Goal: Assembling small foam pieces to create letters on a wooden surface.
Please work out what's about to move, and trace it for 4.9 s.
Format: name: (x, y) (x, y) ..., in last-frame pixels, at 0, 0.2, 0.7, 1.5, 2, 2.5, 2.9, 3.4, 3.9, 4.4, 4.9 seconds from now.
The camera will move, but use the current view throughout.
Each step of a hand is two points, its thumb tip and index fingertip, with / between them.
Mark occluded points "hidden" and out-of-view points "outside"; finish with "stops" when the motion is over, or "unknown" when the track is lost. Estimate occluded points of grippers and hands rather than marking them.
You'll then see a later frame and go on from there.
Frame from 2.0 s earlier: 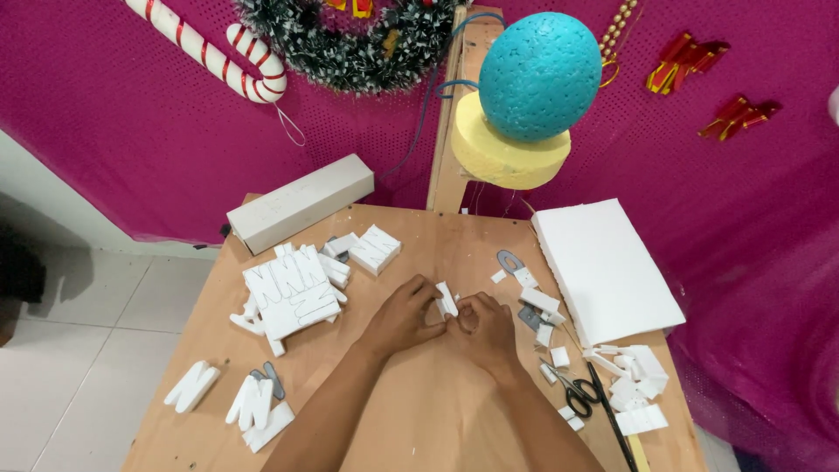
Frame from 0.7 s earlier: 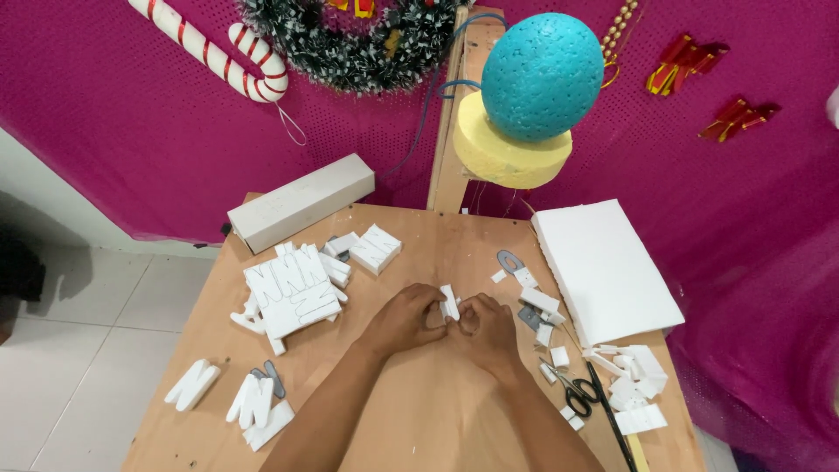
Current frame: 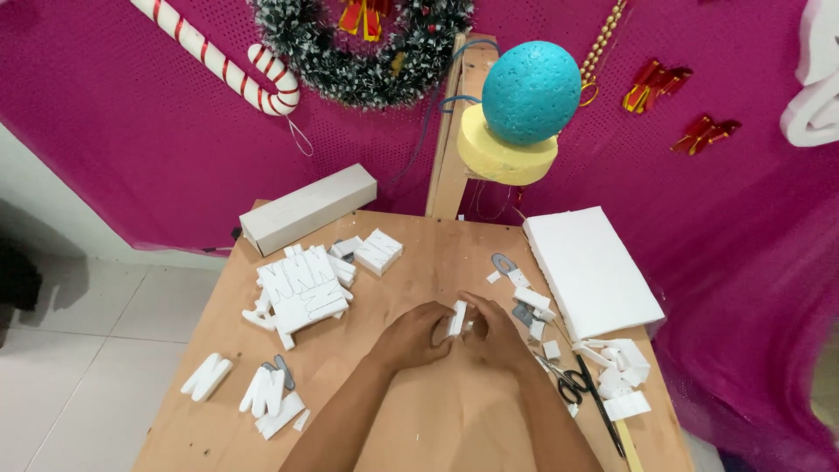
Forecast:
tiny white foam offcut: hidden hidden hidden hidden hidden (468, 303) (479, 304) (494, 306) (508, 304) hidden hidden
right hand: (467, 338)/(460, 291) (467, 336)/(461, 300) (480, 324)/(471, 305) (493, 315)/(486, 311) (492, 317)/(478, 308) (473, 321)/(467, 317) (512, 295)/(511, 295) (508, 296)/(512, 294) (534, 295)/(535, 289) (466, 337)/(469, 306) (467, 340)/(468, 318)

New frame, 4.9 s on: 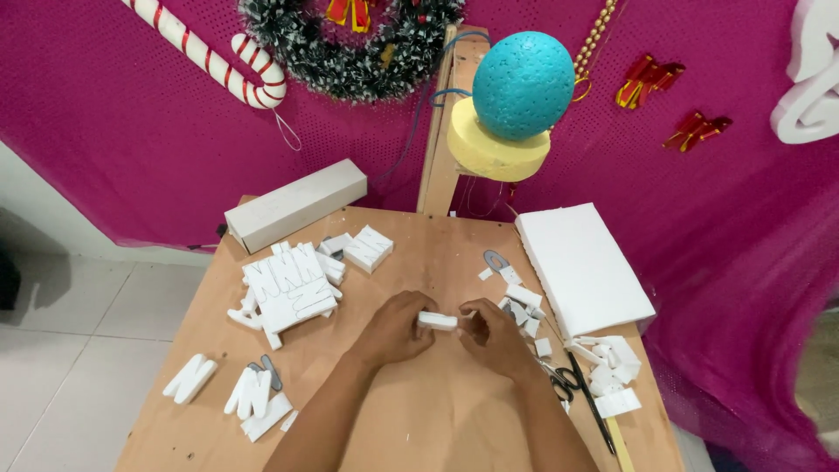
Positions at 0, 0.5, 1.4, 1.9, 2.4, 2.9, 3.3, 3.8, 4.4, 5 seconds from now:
small white foam block: (438, 321) (406, 303) (465, 295) (447, 260) (439, 258) (436, 262) stops
left hand: (429, 329)/(435, 312) (412, 318)/(404, 294) (411, 285)/(416, 279) (416, 258)/(423, 247) (429, 262)/(434, 255) (429, 265)/(431, 253) (429, 262)/(433, 245) (428, 267)/(431, 248) stops
right hand: (459, 337)/(460, 315) (456, 331)/(456, 312) (474, 312)/(470, 291) (458, 264)/(449, 254) (447, 260)/(437, 249) (442, 263)/(436, 250) (442, 264)/(435, 253) (452, 270)/(442, 258) (453, 275)/(439, 263) (453, 275)/(438, 264)

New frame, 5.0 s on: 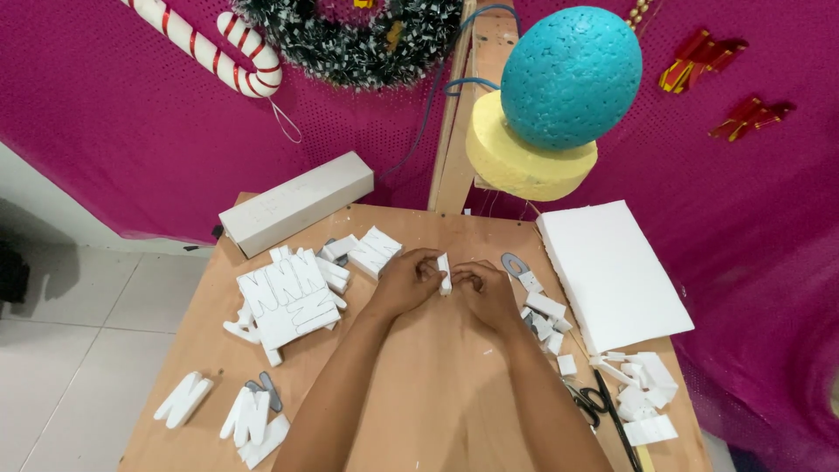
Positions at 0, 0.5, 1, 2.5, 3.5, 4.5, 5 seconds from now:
right hand: (466, 283)/(450, 271) (466, 283)/(451, 270) (466, 285)/(450, 272) (486, 271)/(473, 265) (484, 271)/(474, 265) (476, 285)/(448, 261) (475, 284)/(447, 262)

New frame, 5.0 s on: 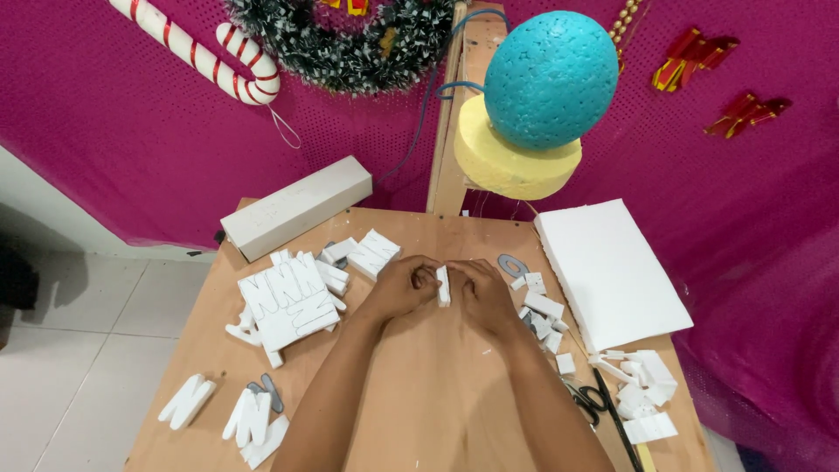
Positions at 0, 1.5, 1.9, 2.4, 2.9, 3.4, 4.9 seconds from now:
right hand: (473, 284)/(445, 263) (475, 286)/(447, 269) (475, 287)/(447, 270) (475, 287)/(446, 272) (473, 287)/(447, 275) (471, 297)/(447, 278) (449, 312)/(445, 279)

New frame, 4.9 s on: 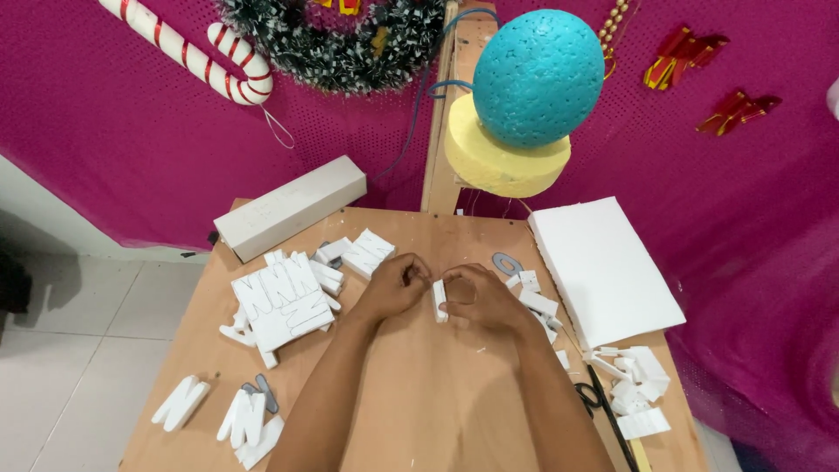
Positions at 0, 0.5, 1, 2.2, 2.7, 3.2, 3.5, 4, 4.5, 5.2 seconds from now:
small white foam block: (440, 300) (441, 303) (440, 304) (441, 307) (442, 307) (442, 308) (442, 308) (443, 309) (444, 309) (451, 326)
left hand: (422, 279)/(429, 276) (422, 278)/(426, 276) (426, 299)/(415, 292) (434, 304)/(413, 295) (435, 305)/(413, 295) (434, 305)/(413, 296) (435, 305)/(414, 296) (436, 304)/(414, 296) (437, 303)/(413, 296) (416, 293)/(401, 305)
right hand: (444, 311)/(440, 279) (442, 313)/(440, 278) (441, 313)/(440, 279) (446, 316)/(441, 285) (445, 317)/(442, 286) (447, 316)/(442, 286) (446, 317)/(443, 288) (446, 319)/(442, 287) (447, 318)/(445, 289) (454, 331)/(469, 314)

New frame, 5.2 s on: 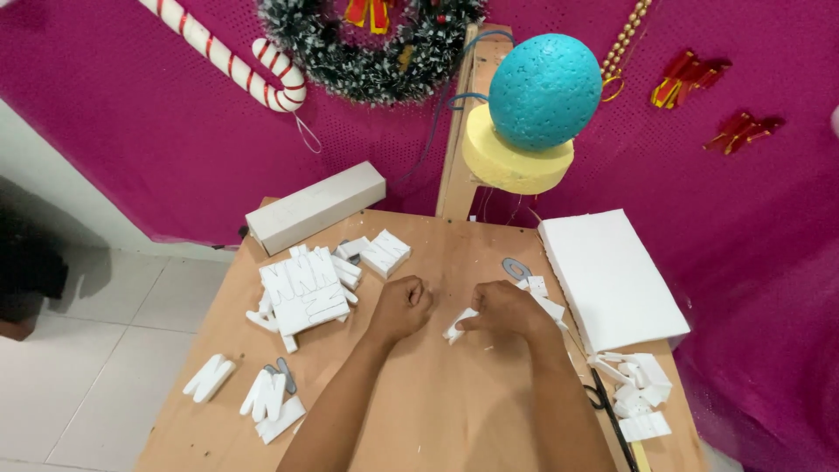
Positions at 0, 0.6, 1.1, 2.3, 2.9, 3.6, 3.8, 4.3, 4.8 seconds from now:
small white foam block: (460, 325) (460, 344) (458, 338) (414, 301) (423, 282) (436, 268) (443, 272) (449, 276) (450, 277)
left hand: (428, 293)/(412, 305) (447, 357)/(451, 339) (444, 350)/(445, 334) (416, 320)/(409, 306) (415, 297)/(418, 287) (428, 263)/(428, 252) (437, 269)/(435, 258) (440, 275)/(440, 265) (438, 276)/(440, 266)
right hand: (463, 329)/(478, 314) (481, 364)/(482, 336) (479, 352)/(474, 334) (538, 320)/(546, 305) (482, 314)/(481, 292) (467, 276)/(458, 267) (463, 275)/(457, 265) stops

